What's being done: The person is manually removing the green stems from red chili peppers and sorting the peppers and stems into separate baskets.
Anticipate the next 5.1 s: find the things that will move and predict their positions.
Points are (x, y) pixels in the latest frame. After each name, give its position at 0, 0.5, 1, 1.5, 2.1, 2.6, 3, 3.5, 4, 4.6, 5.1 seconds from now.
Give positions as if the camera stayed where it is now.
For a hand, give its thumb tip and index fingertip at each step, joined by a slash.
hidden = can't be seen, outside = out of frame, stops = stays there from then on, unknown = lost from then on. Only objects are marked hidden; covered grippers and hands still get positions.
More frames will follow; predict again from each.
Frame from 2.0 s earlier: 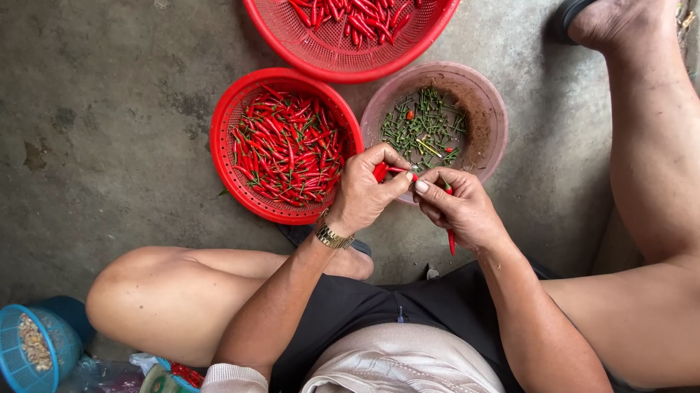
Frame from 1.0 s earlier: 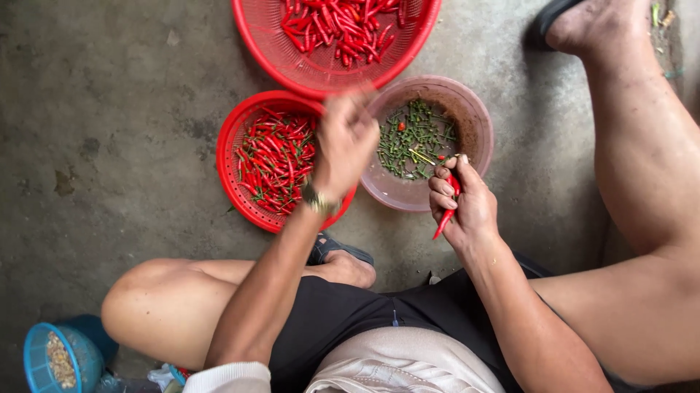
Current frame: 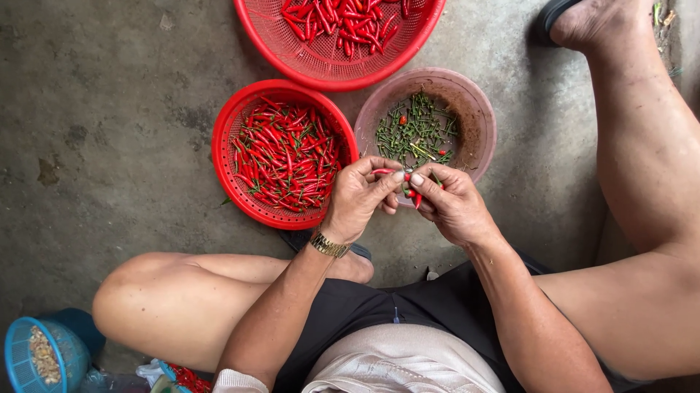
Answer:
handful of red chili peppers: (418, 192) (423, 195) (427, 179) (422, 179) (444, 171) (440, 173) (437, 181) (419, 174) (422, 171) (402, 169) hidden
left hand: (400, 174)/(399, 168) (391, 159)/(397, 164) (404, 164)/(407, 168) (412, 169)/(407, 170) (379, 137)/(388, 145) (432, 183)/(431, 173) (419, 184)/(416, 164) (408, 160)/(407, 159) (429, 175)/(426, 165) (415, 175)/(413, 162) (382, 56)/(310, 8)
right hand: (415, 174)/(414, 186) (424, 174)/(419, 181) (436, 161)/(433, 168) (431, 158)/(418, 167) (440, 158)/(431, 160) (457, 155)/(445, 149) (450, 154)/(432, 145) (412, 172)/(413, 178) (449, 151)/(424, 134) (423, 167)/(421, 169) (455, 153)/(447, 147)

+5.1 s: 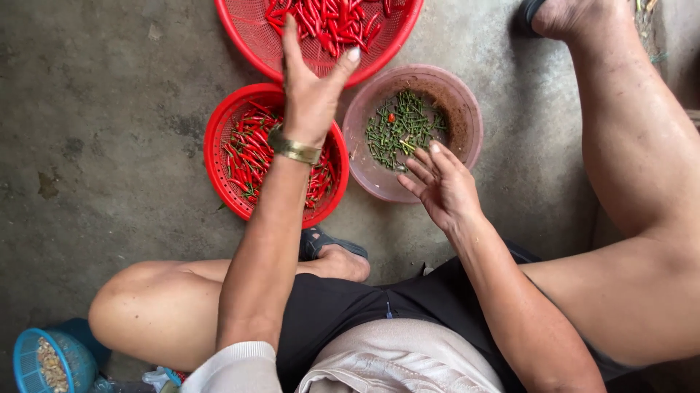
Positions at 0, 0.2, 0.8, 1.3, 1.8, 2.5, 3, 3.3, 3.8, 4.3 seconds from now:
handful of red chili peppers: hidden hidden hidden hidden hidden hidden hidden (285, 169) (327, 175) (427, 201)
left hand: (359, 57)/(287, 14) (441, 173)/(445, 162) (426, 185)/(432, 183) (456, 214)/(455, 213) (387, 204)/(396, 191) (153, 194)/(147, 201) (168, 193)/(164, 198) (167, 186)/(164, 191) (193, 171)/(197, 170) (379, 213)/(383, 195)
right hand: (438, 148)/(431, 143) (450, 142)/(446, 140) (455, 132)/(465, 128) (455, 128)/(464, 125) (440, 136)/(438, 129) (278, 192)/(276, 166) (266, 162)/(263, 169) (269, 172)/(263, 161) (307, 148)/(305, 149) (427, 160)/(416, 161)

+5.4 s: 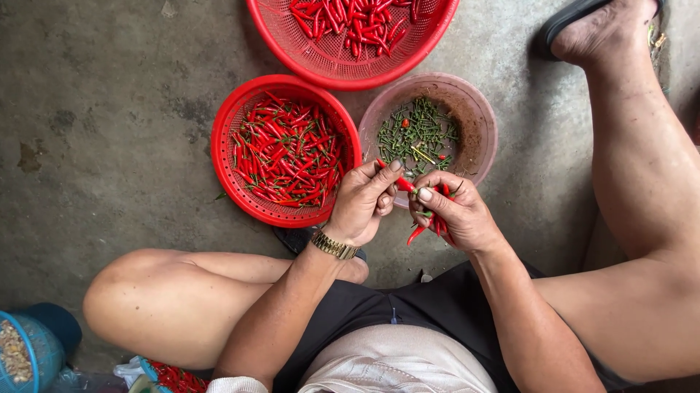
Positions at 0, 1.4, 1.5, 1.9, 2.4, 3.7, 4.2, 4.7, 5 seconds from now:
handful of red chili peppers: (437, 213) (433, 214) (434, 214) (444, 202) (447, 197) (443, 187) stops
left hand: (396, 161)/(392, 179) (399, 168)/(397, 170) (395, 166)/(395, 171) (377, 121)/(387, 123) (431, 203)/(430, 190) (406, 177)/(387, 159) (411, 177)/(396, 164) (415, 176)/(403, 175) (421, 177)/(414, 174)
right hand: (421, 189)/(418, 194) (414, 192)/(414, 198) (417, 191)/(417, 196) (442, 166)/(437, 169) (451, 161)/(444, 162) (434, 167)/(437, 170) (432, 169)/(435, 170) (432, 173)/(438, 172) (441, 168)/(443, 168)

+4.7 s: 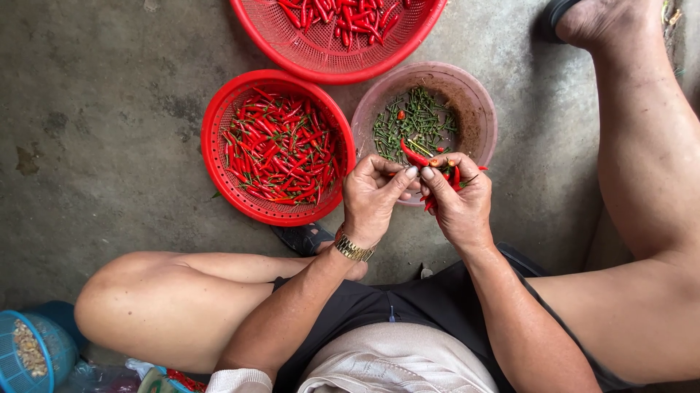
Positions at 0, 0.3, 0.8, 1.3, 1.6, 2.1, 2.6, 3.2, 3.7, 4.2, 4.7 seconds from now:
handful of red chili peppers: (440, 182) (442, 184) (448, 187) (442, 189) (440, 191) (445, 193) (446, 195) (442, 187) (442, 182) (454, 176) (442, 192)
left hand: (410, 171)/(398, 170) (415, 172)/(408, 169) (405, 160)/(408, 163) (407, 160)/(406, 162) (403, 153)/(405, 159) (408, 149)/(417, 154) (414, 154)/(414, 161) (410, 152)/(418, 155) (402, 149)/(416, 144) (392, 145)/(406, 143) (403, 135)/(402, 121)
right hand: (427, 168)/(433, 167) (435, 163)/(438, 162) (440, 165)/(441, 165) (431, 163)/(431, 167) (419, 172)/(419, 176) (433, 171)/(432, 169) (434, 172)/(436, 173) (417, 176)/(424, 173) (408, 181)/(424, 171) (429, 169)/(438, 166) (453, 155)/(434, 148)

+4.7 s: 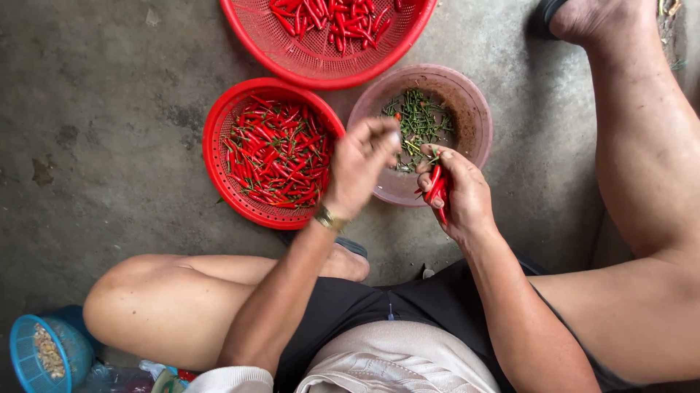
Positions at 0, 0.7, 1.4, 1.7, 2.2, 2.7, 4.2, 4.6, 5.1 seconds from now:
left hand: (395, 134)/(394, 120) (398, 160)/(399, 158) (414, 164)/(411, 157) (400, 156)/(404, 161) (407, 160)/(410, 157) (401, 155)/(408, 161) (420, 175)/(425, 150) (398, 150)/(410, 149) (409, 158)/(411, 157)
right hand: (447, 153)/(429, 146) (419, 168)/(413, 162) (430, 158)/(428, 172) (425, 164)/(425, 177) (433, 160)/(430, 177) (428, 170)/(428, 189) (434, 161)/(434, 175) (432, 166)/(431, 169) (424, 170)/(430, 166)

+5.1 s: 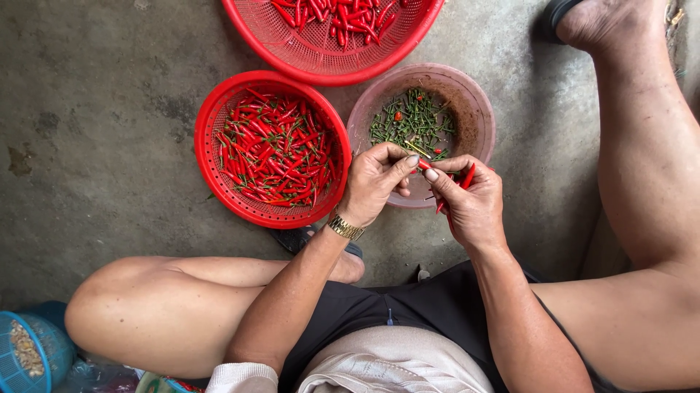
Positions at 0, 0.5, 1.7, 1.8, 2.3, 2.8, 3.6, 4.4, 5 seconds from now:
handful of red chili peppers: (455, 190) (454, 191) (422, 293) (419, 308) (427, 306) (433, 271) (447, 246) (444, 231) (424, 223)
left hand: (414, 160)/(415, 159) (416, 160)/(410, 164) (415, 275)/(414, 263) (400, 272)/(401, 264) (389, 248)/(390, 235) (366, 196)/(370, 200) (402, 194)/(403, 201) (438, 249)/(432, 221) (387, 183)/(389, 190)
right hand: (429, 172)/(435, 168) (434, 170)/(438, 171) (461, 258)/(411, 247) (436, 258)/(407, 255) (414, 246)/(409, 249) (437, 225)/(414, 205) (438, 204)/(424, 202) (454, 181)/(441, 200) (416, 212)/(407, 216)

